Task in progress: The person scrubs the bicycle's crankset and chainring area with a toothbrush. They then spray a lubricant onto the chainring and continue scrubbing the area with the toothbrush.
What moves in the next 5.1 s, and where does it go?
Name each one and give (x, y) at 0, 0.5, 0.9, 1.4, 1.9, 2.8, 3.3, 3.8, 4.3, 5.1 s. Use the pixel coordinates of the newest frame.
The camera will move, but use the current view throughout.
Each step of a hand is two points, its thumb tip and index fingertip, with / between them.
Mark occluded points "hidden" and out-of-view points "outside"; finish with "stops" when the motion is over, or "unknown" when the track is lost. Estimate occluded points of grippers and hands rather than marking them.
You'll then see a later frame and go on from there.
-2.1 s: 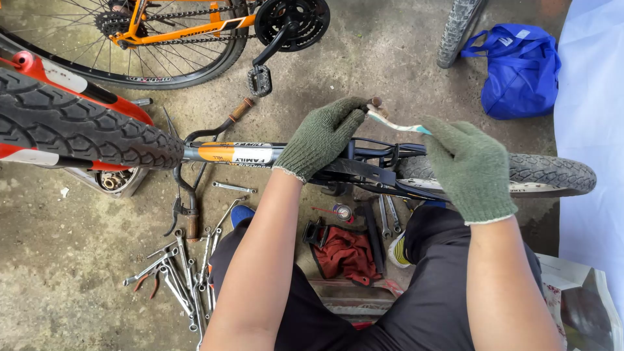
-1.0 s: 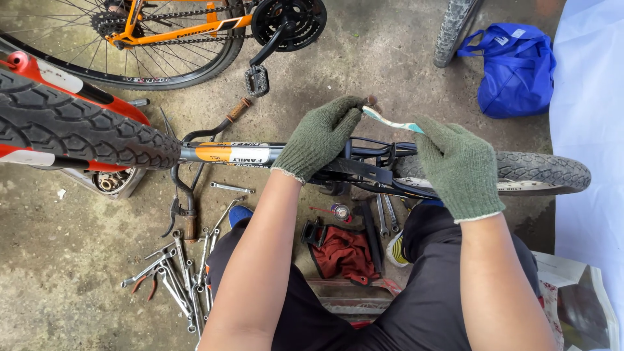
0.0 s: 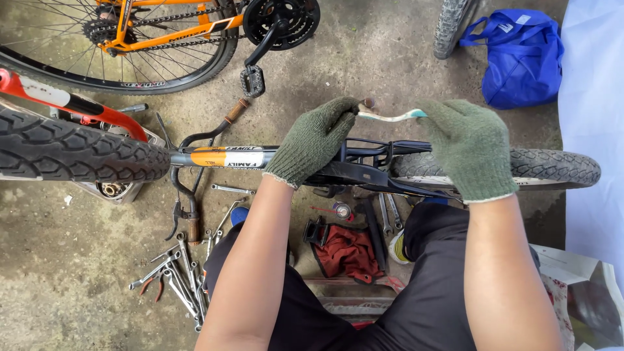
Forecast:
white and teal toothbrush: (392, 119) (379, 115) (393, 124) (392, 120) (375, 119) (376, 107) (377, 106) (389, 106) (389, 110) (403, 104)
left hand: (350, 115)/(356, 107) (357, 123)/(355, 108) (357, 123)/(355, 110) (359, 125)/(358, 109) (353, 121)/(352, 107) (347, 120)/(347, 105) (360, 123)/(359, 104) (356, 118)/(359, 109) stops
right hand: (422, 122)/(420, 106) (409, 114)/(407, 102) (422, 121)/(421, 102) (422, 125)/(417, 108) (404, 119)/(401, 108) (392, 133)/(388, 126) (390, 132)/(388, 124) (399, 141)/(398, 129) (395, 143)/(395, 128) (412, 146)/(403, 143)

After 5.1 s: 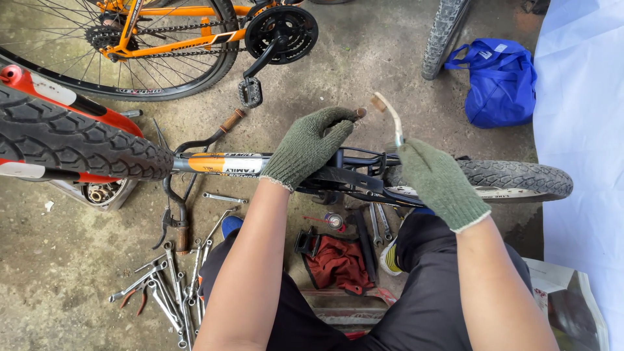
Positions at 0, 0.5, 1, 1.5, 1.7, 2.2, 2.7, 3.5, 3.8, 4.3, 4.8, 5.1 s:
white and teal toothbrush: (395, 116) (392, 119) (380, 127) (378, 125) (394, 114) (386, 121) (381, 130) (396, 120) (401, 116) (390, 124) (391, 127) (385, 130)
right hand: (404, 155)/(395, 153) (387, 162)/(390, 142) (389, 161)/(390, 138) (387, 158)/(390, 140) (401, 146)/(403, 129) (396, 151)/(397, 130) (399, 153)/(400, 135) (407, 152)/(409, 128) (413, 151)/(412, 130) (394, 158)/(401, 138) (397, 158)/(402, 146) (386, 161)/(393, 152)

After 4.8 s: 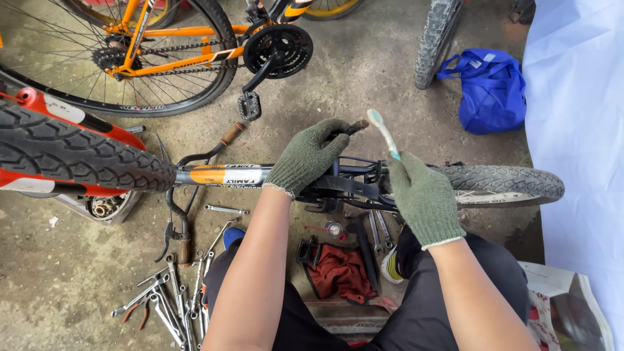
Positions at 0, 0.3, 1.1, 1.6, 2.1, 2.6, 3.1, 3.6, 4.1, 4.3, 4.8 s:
right hand: (393, 164)/(398, 152) (383, 167)/(389, 158) (387, 164)/(394, 160) (397, 160)/(407, 146) (390, 161)/(395, 143) (387, 165)/(392, 154) (398, 164)/(402, 147) (389, 167)/(392, 148) (390, 165)/(395, 148) (381, 166)/(384, 151) (388, 168)/(393, 156)

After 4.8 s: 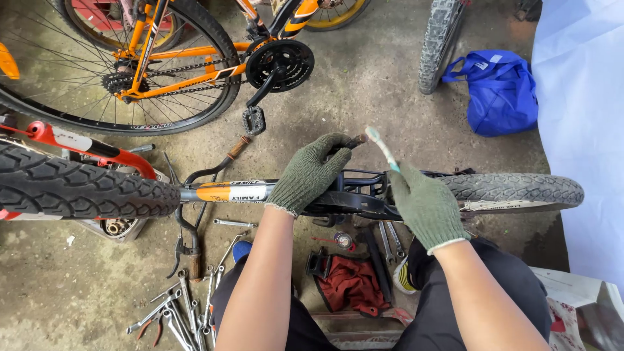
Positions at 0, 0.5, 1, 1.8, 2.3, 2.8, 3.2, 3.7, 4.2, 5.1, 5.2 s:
white and teal toothbrush: (384, 148) (395, 139) (383, 149) (383, 147) (378, 148) (390, 140) (395, 138) (389, 142) (363, 127) (344, 130) (342, 131)
left hand: (346, 152)/(349, 146) (347, 152)/(350, 147) (352, 151)/(354, 144) (348, 152)/(348, 144) (350, 152)/(350, 145) (349, 152)/(350, 145) (351, 153)/(351, 146) (356, 156)/(349, 150) (355, 151)/(351, 145) (329, 202)/(331, 188) (328, 200)/(329, 190)
right hand: (392, 178)/(398, 166) (397, 169)/(401, 157) (387, 179)/(392, 163) (389, 177)/(396, 160) (381, 181)/(391, 162) (390, 171)/(395, 164) (399, 172)/(406, 158) (399, 167)/(397, 147) (355, 149)/(361, 128) (346, 140)/(348, 132) (345, 142)/(348, 132)

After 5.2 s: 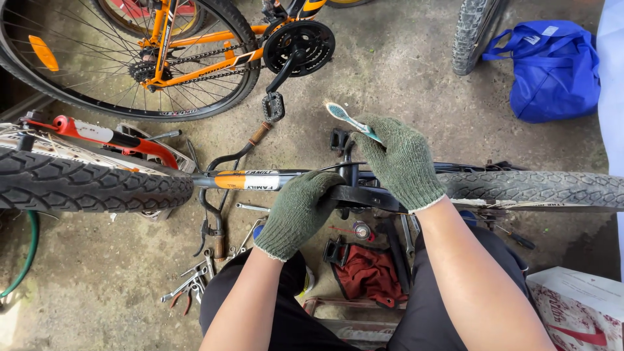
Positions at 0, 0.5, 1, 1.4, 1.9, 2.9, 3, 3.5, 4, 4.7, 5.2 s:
white and teal toothbrush: (354, 122) (366, 101) (360, 104) (361, 98) (370, 94) (383, 138) (389, 137) (380, 142) (381, 140) (397, 134) (396, 130)
left hand: (339, 194)/(340, 183) (338, 191)/(341, 182) (345, 197)/(349, 178) (349, 196)/(347, 175) (331, 139)/(337, 132) (349, 140)/(353, 132) (350, 141)/(354, 133) (359, 142)/(358, 130) (355, 140)/(355, 130) stops
right hand: (357, 133)/(360, 123) (367, 119)/(367, 108) (363, 118)/(364, 109) (358, 116)/(364, 105) (361, 116)/(374, 101) (407, 147)/(402, 129) (414, 141)/(411, 128) (406, 148)/(404, 134) (410, 145)/(402, 130) (413, 139)/(411, 127) (414, 138)/(413, 120)

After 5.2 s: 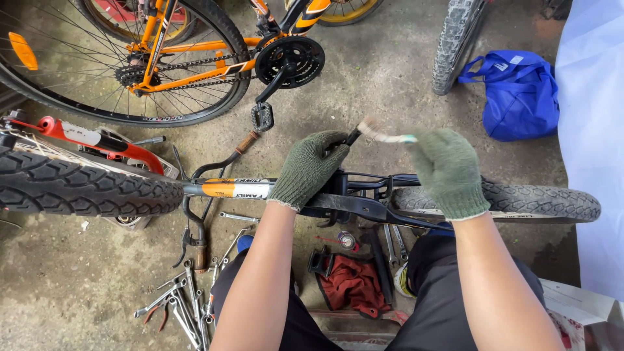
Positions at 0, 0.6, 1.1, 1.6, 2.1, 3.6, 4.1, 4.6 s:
white and teal toothbrush: (388, 138) (378, 140) (412, 121) (373, 137) (362, 146) (407, 115) (397, 113) (409, 113)
right hand: (405, 146)/(404, 129) (405, 142)/(404, 130) (427, 129)/(425, 113) (399, 141)/(400, 124) (383, 150)/(381, 135) (424, 132)/(421, 111) (413, 127)/(408, 110) (422, 125)/(415, 107)

